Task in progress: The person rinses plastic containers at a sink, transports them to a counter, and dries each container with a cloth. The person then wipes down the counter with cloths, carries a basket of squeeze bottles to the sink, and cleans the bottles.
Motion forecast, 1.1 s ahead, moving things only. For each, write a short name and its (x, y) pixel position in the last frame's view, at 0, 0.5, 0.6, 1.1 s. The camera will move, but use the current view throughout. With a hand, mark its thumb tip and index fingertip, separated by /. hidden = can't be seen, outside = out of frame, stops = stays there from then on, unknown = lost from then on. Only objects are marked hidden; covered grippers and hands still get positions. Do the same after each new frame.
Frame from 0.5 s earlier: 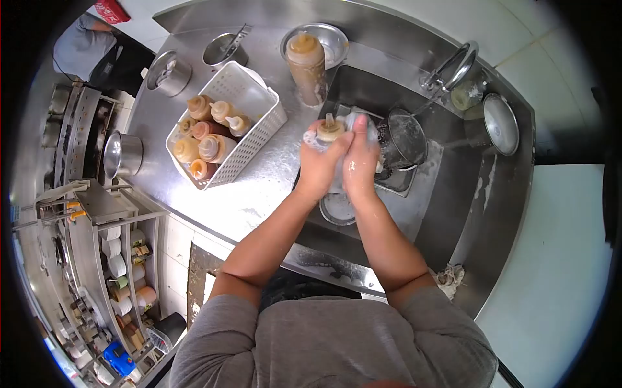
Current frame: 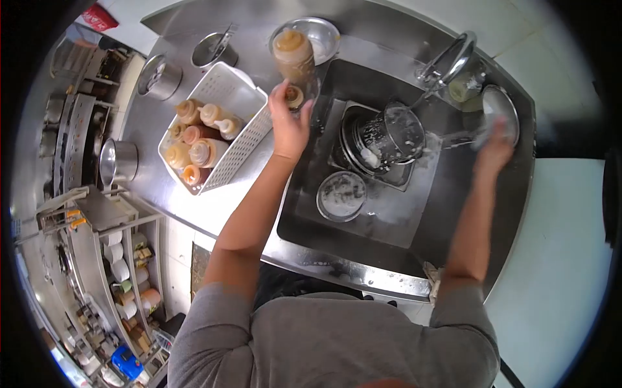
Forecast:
soapy white cloth: (489, 126) (491, 105) (491, 104) (383, 163)
small squeeze bottle with cream cap: (230, 127) (230, 127) (236, 120) (220, 101)
left hand: (314, 105)/(290, 84) (243, 127)/(233, 123) (240, 114)/(233, 111) (243, 126)/(222, 98)
right hand: (497, 117)/(501, 115) (484, 104)/(488, 107) (491, 105)/(497, 102) (401, 170)/(385, 139)

